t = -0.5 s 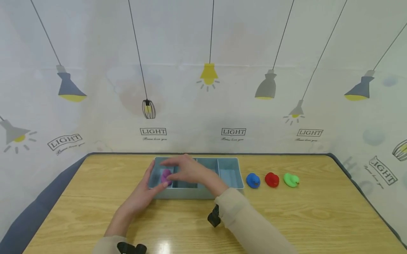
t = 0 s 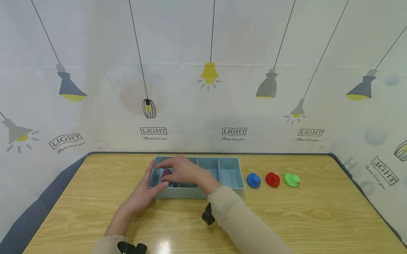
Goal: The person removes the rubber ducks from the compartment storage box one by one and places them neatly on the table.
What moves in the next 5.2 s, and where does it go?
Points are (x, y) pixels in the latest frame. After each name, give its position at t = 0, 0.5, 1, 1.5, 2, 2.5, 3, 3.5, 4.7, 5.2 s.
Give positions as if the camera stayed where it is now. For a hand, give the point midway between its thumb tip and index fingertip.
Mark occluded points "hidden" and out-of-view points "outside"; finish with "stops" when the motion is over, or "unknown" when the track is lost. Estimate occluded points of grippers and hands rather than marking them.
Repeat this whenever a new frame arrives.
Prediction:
pink rubber duck: (167, 175) (167, 175) (164, 175) (162, 177) (160, 178) (160, 171) (172, 157) (190, 155) (243, 154) (265, 154)
right hand: (161, 172) (163, 172) (164, 173) (165, 174) (161, 172) (161, 166) (172, 153) (189, 151) (240, 152) (262, 152)

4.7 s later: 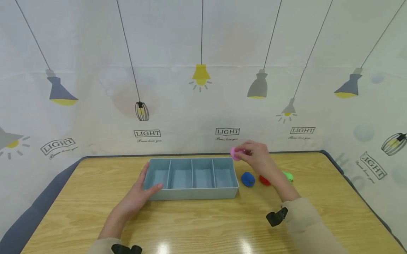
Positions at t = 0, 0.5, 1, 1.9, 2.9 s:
pink rubber duck: (237, 153) (258, 153) (277, 155) (301, 169) hidden
right hand: (233, 152) (255, 151) (273, 153) (296, 164) unknown

